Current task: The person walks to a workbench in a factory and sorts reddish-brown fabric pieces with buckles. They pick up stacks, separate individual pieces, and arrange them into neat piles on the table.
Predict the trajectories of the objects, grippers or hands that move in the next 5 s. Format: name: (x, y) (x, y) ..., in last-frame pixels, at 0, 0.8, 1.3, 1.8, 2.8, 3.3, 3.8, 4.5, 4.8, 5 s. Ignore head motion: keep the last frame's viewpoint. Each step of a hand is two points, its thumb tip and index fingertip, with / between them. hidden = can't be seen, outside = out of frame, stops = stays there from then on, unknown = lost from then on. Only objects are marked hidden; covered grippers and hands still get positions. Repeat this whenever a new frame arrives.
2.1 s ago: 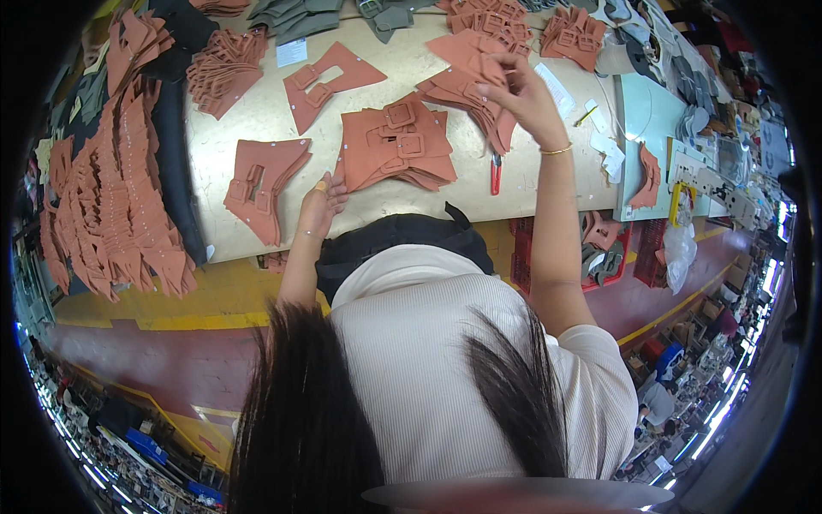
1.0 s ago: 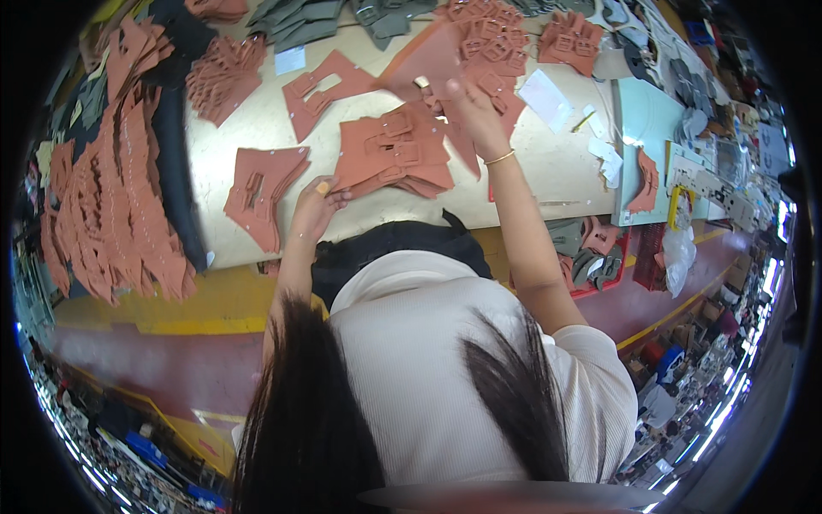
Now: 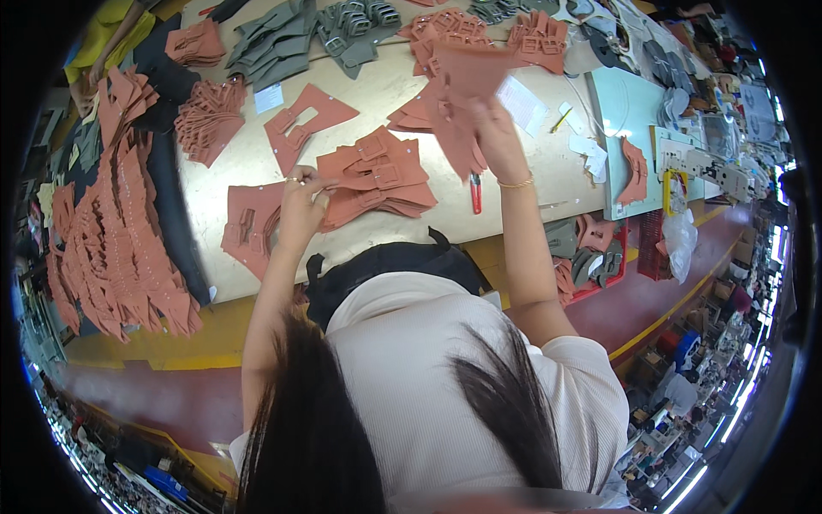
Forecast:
reddish-brown buckled fabric piece: (374, 167) (363, 136) (469, 91) (463, 109) (463, 109) hidden hidden hidden hidden hidden
reddish-brown buckled fabric piece: hidden (374, 179) (374, 179) (370, 174) (445, 133) (462, 109) hidden hidden hidden hidden
reddish-brown buckled fabric piece: hidden hidden hidden hidden (378, 177) (374, 173) (463, 109) (463, 109) (463, 109) hidden
reddish-brown buckled fabric piece: hidden hidden hidden hidden hidden hidden (380, 174) (378, 174) (423, 131) (475, 124)
left hand: (327, 194)/(336, 180) (329, 161)/(339, 145) (319, 200)/(320, 192) (323, 209)/(328, 208) (325, 209)/(332, 213) (328, 218)/(331, 211) (326, 219)/(331, 210) (330, 207)/(332, 202) (337, 154)/(345, 149) (324, 152)/(332, 146)
right hand: (466, 105)/(446, 94) (382, 149)/(375, 124) (475, 109)/(475, 89) (387, 197)/(385, 173) (445, 127)/(432, 124) (390, 200)/(379, 173) (431, 158)/(428, 141) (377, 213)/(374, 175) (424, 134)/(410, 133) (504, 103)/(481, 103)

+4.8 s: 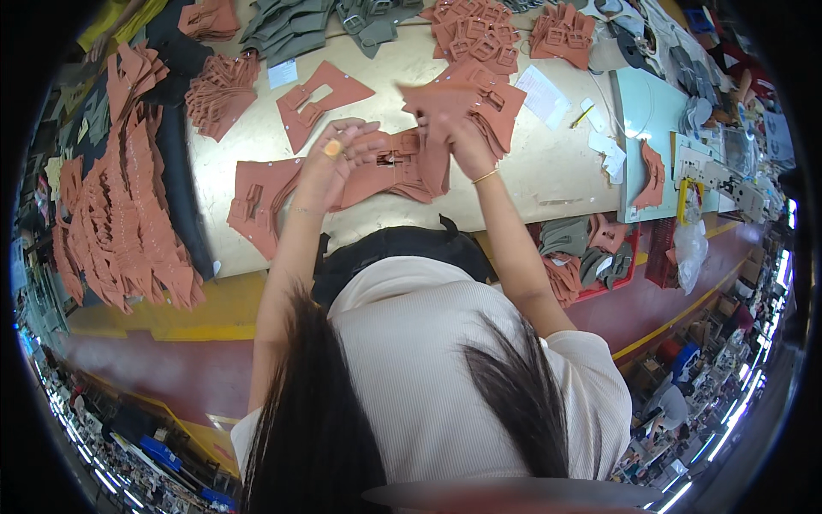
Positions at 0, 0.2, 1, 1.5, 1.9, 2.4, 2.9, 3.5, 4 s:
reddish-brown buckled fabric piece: (439, 116) (494, 112) (522, 97) (475, 92) stops
left hand: (349, 134)/(357, 129) (336, 132)/(345, 125) (329, 151)/(336, 148) (313, 189)/(320, 183) (325, 194)/(333, 189) (356, 190)/(350, 169) (388, 184)/(397, 160) (379, 172)/(392, 151) (370, 183)/(384, 145)
right hand: (440, 119)/(426, 116) (525, 93)/(502, 92) (561, 85)/(534, 73) (460, 105)/(466, 87) (419, 151)/(419, 142) (398, 160)/(396, 166) (434, 184)/(431, 189) (443, 190)/(434, 191) (450, 177)/(442, 177)

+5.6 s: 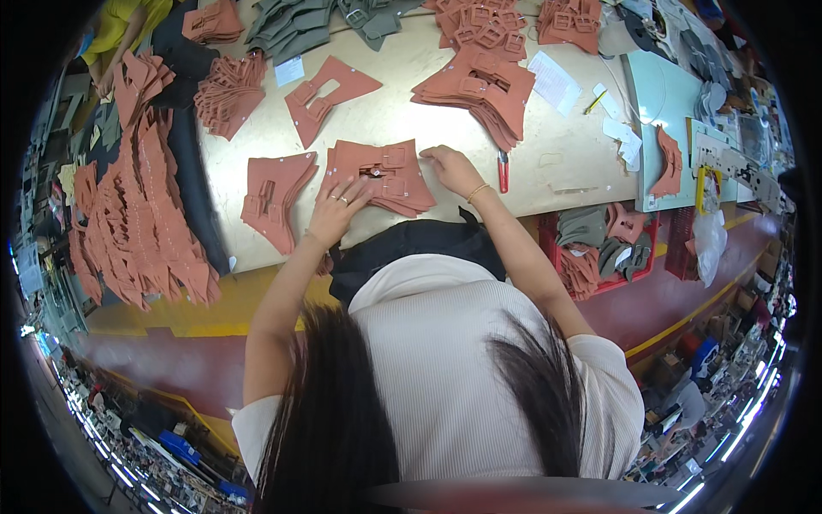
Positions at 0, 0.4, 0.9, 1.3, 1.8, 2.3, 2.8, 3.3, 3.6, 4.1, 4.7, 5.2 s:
reddish-brown buckled fabric piece: (378, 172) (378, 172) (373, 181) (375, 157) (471, 101) (479, 86) stops
reddish-brown buckled fabric piece: hidden hidden hidden hidden (382, 173) (381, 177) (382, 161) (407, 93) (396, 98) (379, 174) stops
left hand: (360, 204)/(369, 186) (328, 193)/(319, 183) (328, 196)/(336, 198) (326, 193)/(342, 197) (322, 193)/(338, 201) (326, 197)/(341, 201) (337, 204)/(343, 198) (335, 201)/(343, 200) (334, 200)/(342, 199) (329, 194)/(344, 193) stops
right hand: (432, 161)/(425, 154) (441, 154)/(436, 150) (394, 199)/(385, 175) (403, 155)/(402, 154) (486, 88)/(479, 85) (395, 198)/(382, 183) (401, 164)/(395, 158) (429, 107)/(424, 105) (419, 121)/(410, 107) (416, 164)/(409, 156) (413, 155)/(413, 151) (417, 154)/(417, 155)

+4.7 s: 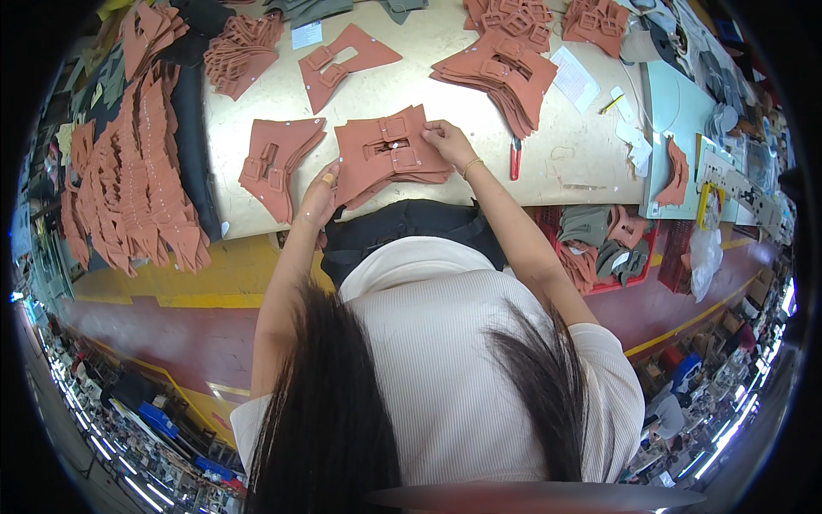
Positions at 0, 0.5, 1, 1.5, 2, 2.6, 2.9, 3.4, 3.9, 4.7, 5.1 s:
reddish-brown buckled fabric piece: (388, 146) (391, 146) (391, 146) (387, 147) (457, 78) (507, 67) stops
reddish-brown buckled fabric piece: hidden hidden hidden hidden (391, 146) (391, 146) (386, 146) (389, 144) (301, 127) (271, 157) (271, 157)
left hand: (334, 165)/(346, 159) (332, 165)/(346, 159) (335, 166)/(345, 167) (326, 162)/(345, 168) (322, 161)/(347, 170) (328, 160)/(350, 168) (346, 161)/(360, 164) (359, 171)/(362, 161) (274, 173)/(278, 153) (258, 196)/(243, 197) (318, 164)/(326, 161)
right hand: (425, 132)/(425, 129) (428, 132)/(429, 133) (454, 123)/(456, 114) (386, 174)/(382, 156) (463, 87)/(453, 83) (397, 182)/(389, 172) (434, 147)/(426, 141) (471, 129)/(465, 124) (473, 126)/(466, 121) (439, 147)/(437, 141) (456, 123)/(452, 113)

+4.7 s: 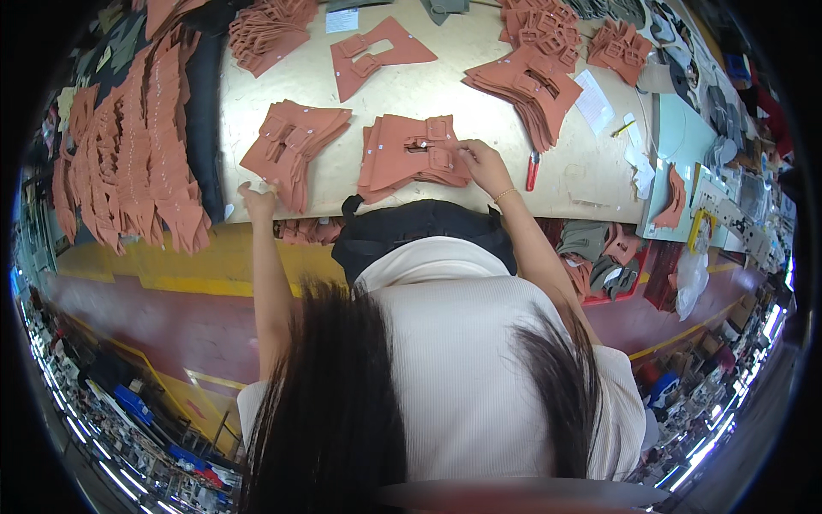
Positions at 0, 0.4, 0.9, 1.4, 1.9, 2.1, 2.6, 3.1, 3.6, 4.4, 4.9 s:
reddish-brown buckled fabric piece: (416, 148) (416, 148) (416, 148) (416, 148) (416, 148) (414, 147) (442, 117) (508, 113) (536, 82) stops
left hand: (266, 180)/(250, 180) (338, 153)/(345, 151) (371, 160)/(369, 162) (370, 162)/(369, 159) (367, 163)/(367, 160) (367, 163)/(368, 160) (374, 145)/(382, 141) (350, 160)/(357, 158) (356, 155)/(364, 156) stops
right hand: (463, 152)/(460, 145) (482, 130)/(478, 119) (489, 138)/(480, 128) (471, 147)/(461, 135) (474, 137)/(464, 125) (459, 142)/(453, 131) (447, 130)/(447, 132) (517, 106)/(512, 96) (409, 176)/(404, 154) (448, 141)/(444, 139) (440, 141)/(437, 140)

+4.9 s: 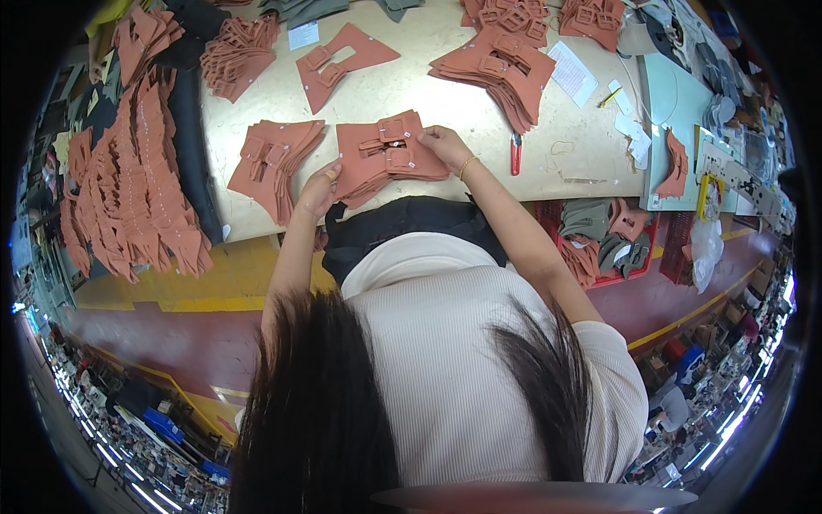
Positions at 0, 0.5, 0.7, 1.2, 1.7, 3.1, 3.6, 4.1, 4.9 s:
reddish-brown buckled fabric piece: (385, 148) (385, 147) (385, 147) (386, 147) (387, 148) (266, 162) stops
left hand: (339, 164)/(348, 159) (339, 165)/(347, 160) (339, 165)/(344, 162) (337, 169)/(346, 167) (338, 171)/(348, 166) (265, 202)/(263, 196) (264, 194)/(243, 191) (286, 172)/(263, 154) (328, 158)/(351, 173)
right hand: (418, 138)/(416, 136) (420, 138)/(418, 137) (426, 140)/(420, 138) (438, 146)/(424, 140) (433, 142)/(426, 138) (449, 137)/(441, 134) (450, 145)/(444, 142) (442, 148)/(437, 146) (409, 164)/(405, 147)

